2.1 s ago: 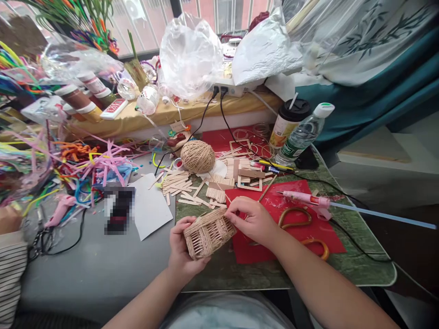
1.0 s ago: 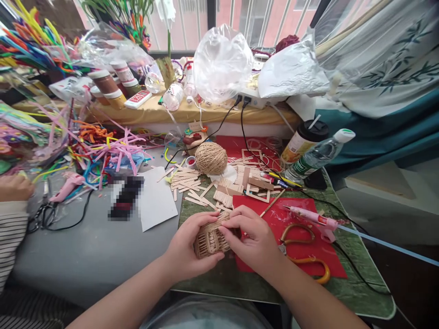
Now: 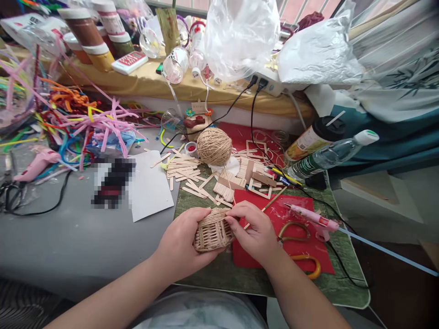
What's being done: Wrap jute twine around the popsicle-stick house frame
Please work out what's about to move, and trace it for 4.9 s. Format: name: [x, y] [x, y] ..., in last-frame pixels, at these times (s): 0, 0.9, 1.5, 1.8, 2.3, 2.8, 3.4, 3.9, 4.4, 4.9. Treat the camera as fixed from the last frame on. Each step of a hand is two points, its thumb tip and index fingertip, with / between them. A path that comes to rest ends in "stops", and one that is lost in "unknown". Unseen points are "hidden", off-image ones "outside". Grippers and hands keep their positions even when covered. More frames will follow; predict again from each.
twine-wrapped popsicle-stick frame: [213, 231] [205, 231] [203, 232] [205, 232] [212, 231] [208, 230] [214, 226] [210, 235] [215, 234] [211, 239]
left hand: [218, 245]/[211, 214] [219, 247]/[212, 214] [204, 239]/[202, 213] [204, 222]/[207, 213] [211, 251]/[215, 212] [207, 245]/[207, 213] [202, 247]/[194, 208] [216, 266]/[216, 206] [211, 257]/[217, 219] [204, 254]/[209, 220]
right hand: [230, 219]/[226, 220] [215, 228]/[208, 228] [219, 224]/[216, 230] [221, 224]/[219, 229] [221, 222]/[223, 231] [227, 222]/[228, 229] [235, 217]/[236, 223] [225, 227]/[227, 234] [228, 232]/[228, 235] [230, 231]/[232, 238]

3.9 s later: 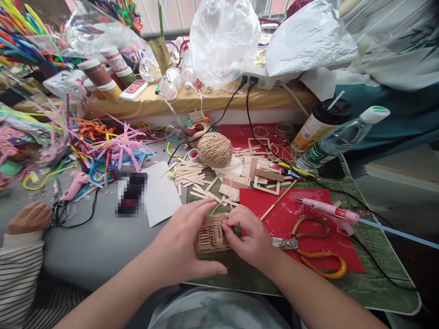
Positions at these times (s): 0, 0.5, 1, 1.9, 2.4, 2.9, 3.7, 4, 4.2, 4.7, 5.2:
left hand: [221, 263]/[216, 205] [218, 255]/[220, 218] [210, 252]/[210, 219] [232, 262]/[221, 209] [215, 247]/[209, 215] [218, 254]/[215, 214] [226, 257]/[214, 216] [228, 258]/[214, 217] [224, 259]/[211, 217] [206, 261]/[197, 221] [226, 248]/[223, 213]
right hand: [227, 226]/[228, 232] [231, 230]/[230, 233] [231, 229]/[233, 235] [231, 225]/[233, 231] [229, 225]/[230, 231] [224, 226]/[224, 232] [237, 225]/[237, 230] [237, 224]/[236, 227] [236, 225]/[233, 227] [232, 225]/[232, 232] [225, 228]/[222, 230]

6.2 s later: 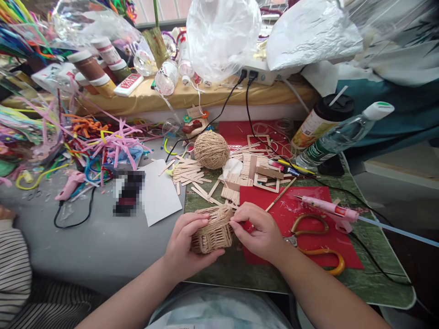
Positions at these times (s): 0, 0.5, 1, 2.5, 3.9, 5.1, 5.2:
twine-wrapped popsicle-stick frame: [213, 229] [208, 234] [200, 222] [207, 237] [212, 227] stops
left hand: [220, 249]/[208, 222] [205, 254]/[193, 210] [200, 254]/[184, 203] [218, 266]/[206, 211] [190, 222]/[199, 212] [222, 241]/[220, 204] [219, 243]/[216, 206]
right hand: [233, 223]/[234, 227] [231, 235]/[233, 240] [224, 235]/[225, 243] [223, 229]/[220, 234] [231, 214]/[229, 217] [232, 224]/[230, 227] [230, 224]/[229, 228]

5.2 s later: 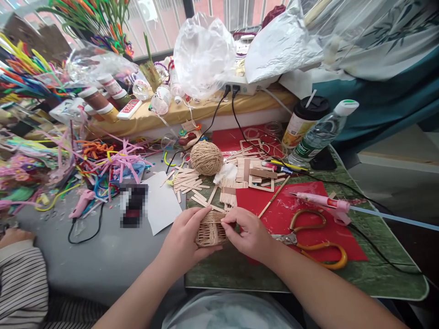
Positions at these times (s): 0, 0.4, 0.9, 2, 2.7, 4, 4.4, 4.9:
twine-wrapped popsicle-stick frame: [211, 228] [207, 230] [216, 223] [213, 232] [217, 227] [221, 224] [211, 230] [211, 229]
left hand: [217, 244]/[211, 208] [214, 246]/[206, 210] [215, 239]/[201, 208] [208, 239]/[217, 217] [222, 243]/[219, 209] [228, 238]/[222, 206] [219, 249]/[206, 216] [214, 253]/[200, 218]
right hand: [225, 224]/[223, 228] [222, 224]/[223, 229] [233, 215]/[234, 219] [225, 223]/[226, 229] [229, 220]/[229, 224] [229, 217]/[230, 222] [226, 221]/[227, 226] [226, 222]/[226, 226]

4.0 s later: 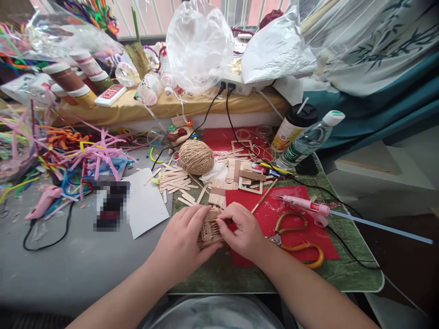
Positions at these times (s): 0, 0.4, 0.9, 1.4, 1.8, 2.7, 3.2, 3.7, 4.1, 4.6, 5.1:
twine-wrapped popsicle-stick frame: [211, 228] [200, 234] [201, 234] [205, 231] [202, 230] [211, 229] [206, 225] [200, 224] [200, 227] [202, 232] [197, 228]
left hand: [218, 242]/[212, 209] [208, 255]/[196, 219] [203, 259]/[189, 222] [212, 245]/[208, 211] [204, 252]/[192, 216] [216, 248]/[211, 210] [214, 244]/[208, 206] [204, 242]/[197, 205] [197, 249]/[191, 210] [210, 252]/[201, 202] [206, 239]/[201, 212]

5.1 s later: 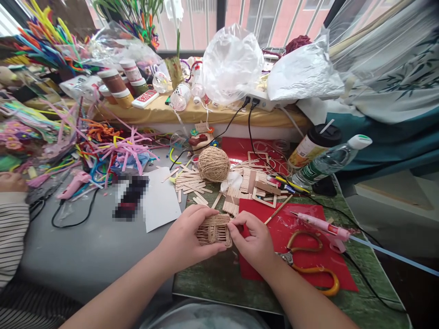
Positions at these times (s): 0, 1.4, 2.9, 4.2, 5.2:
left hand: [221, 242]/[219, 215] [213, 239]/[209, 215] [219, 222]/[224, 215] [220, 249]/[212, 217] [225, 252]/[217, 216]
right hand: [231, 224]/[232, 229] [229, 230]/[230, 237] [233, 223]/[233, 226] [238, 226]/[237, 231] [240, 224]/[241, 231]

